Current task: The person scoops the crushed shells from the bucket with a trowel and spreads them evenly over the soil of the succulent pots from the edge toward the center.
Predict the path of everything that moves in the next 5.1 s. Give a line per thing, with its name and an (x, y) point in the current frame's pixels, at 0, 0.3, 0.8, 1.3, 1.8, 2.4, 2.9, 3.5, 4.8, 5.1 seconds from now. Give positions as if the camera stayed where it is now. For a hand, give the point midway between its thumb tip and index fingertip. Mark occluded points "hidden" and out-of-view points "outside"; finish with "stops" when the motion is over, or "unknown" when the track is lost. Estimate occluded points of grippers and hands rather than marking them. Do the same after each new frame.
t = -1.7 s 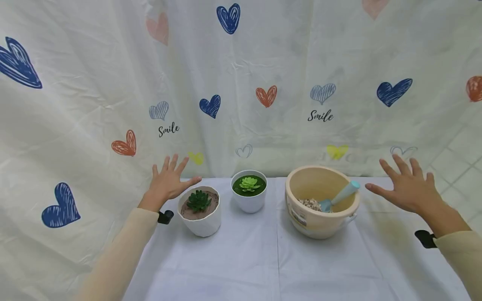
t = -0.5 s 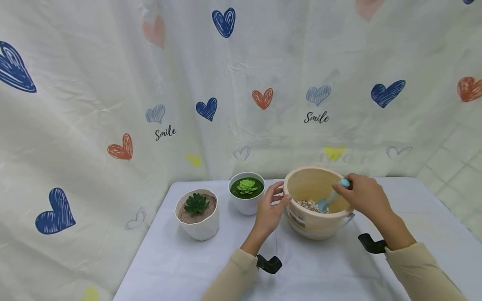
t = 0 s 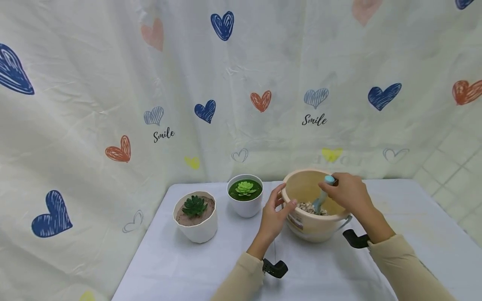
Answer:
light blue trowel: (323, 196) (323, 195) (324, 196) (320, 196) (320, 196) (323, 191) (330, 189) (332, 186) (326, 179) (314, 174)
left hand: (297, 191) (297, 192) (296, 192) (296, 192) (296, 192) (296, 192) (296, 192) (296, 192) (271, 205) (234, 196)
right hand: (331, 187) (331, 187) (333, 187) (331, 184) (333, 182) (341, 177) (353, 176) (360, 178) (357, 168) (344, 163)

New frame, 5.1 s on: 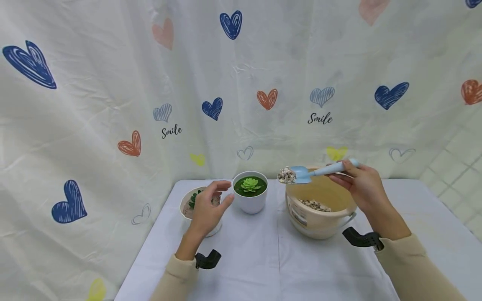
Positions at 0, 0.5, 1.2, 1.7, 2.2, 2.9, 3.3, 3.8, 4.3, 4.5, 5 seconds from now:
light blue trowel: (319, 171) (291, 174) (255, 180) (245, 186) stops
left hand: (239, 191) (204, 193) (200, 203) (200, 204) (200, 204) (201, 203) (201, 203) stops
right hand: (348, 160) (318, 162) (279, 168) (265, 174) (261, 172) stops

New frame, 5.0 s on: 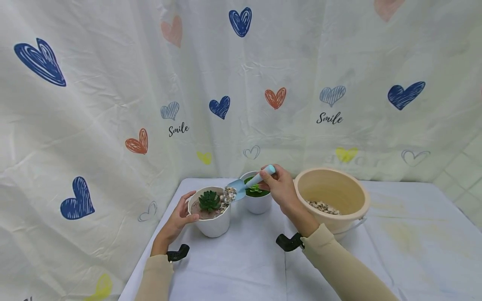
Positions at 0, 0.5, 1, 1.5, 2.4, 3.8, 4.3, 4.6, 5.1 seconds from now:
light blue trowel: (250, 183) (251, 183) (250, 183) (249, 183) (248, 182) (244, 183) (246, 182) (261, 175) (339, 168)
left hand: (203, 204) (203, 203) (210, 204) (210, 205) (207, 205) (208, 206) (207, 205) (206, 205) (210, 183)
right hand: (267, 172) (269, 171) (267, 172) (266, 172) (263, 172) (257, 176) (260, 176) (281, 168) (367, 161)

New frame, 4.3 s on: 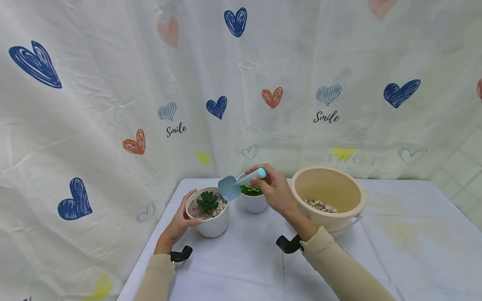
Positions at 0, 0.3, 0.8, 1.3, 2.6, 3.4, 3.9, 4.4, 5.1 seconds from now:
light blue trowel: (242, 181) (258, 174) (334, 167) (341, 182) (325, 189) (321, 191) (322, 191) (323, 190) (329, 188)
left hand: (205, 204) (204, 204) (207, 183) (279, 193) (308, 193) stops
right hand: (256, 175) (277, 167) (362, 159) (364, 173) (332, 180) (330, 182) (330, 181) (335, 176) (349, 171)

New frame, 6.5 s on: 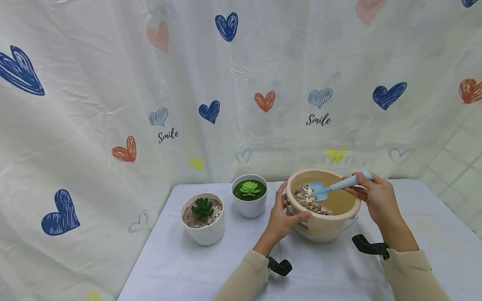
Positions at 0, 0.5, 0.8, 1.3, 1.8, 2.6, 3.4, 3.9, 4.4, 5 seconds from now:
light blue trowel: (334, 186) (335, 186) (338, 186) (338, 183) (332, 175) (289, 178) (258, 184) (250, 187) (246, 188) (243, 189)
left hand: (304, 196) (304, 196) (304, 195) (300, 199) (276, 201) (208, 200) (205, 210) (202, 211) stops
right hand: (363, 173) (365, 174) (369, 174) (371, 172) (365, 163) (317, 163) (283, 168) (272, 173) (265, 174) (261, 174)

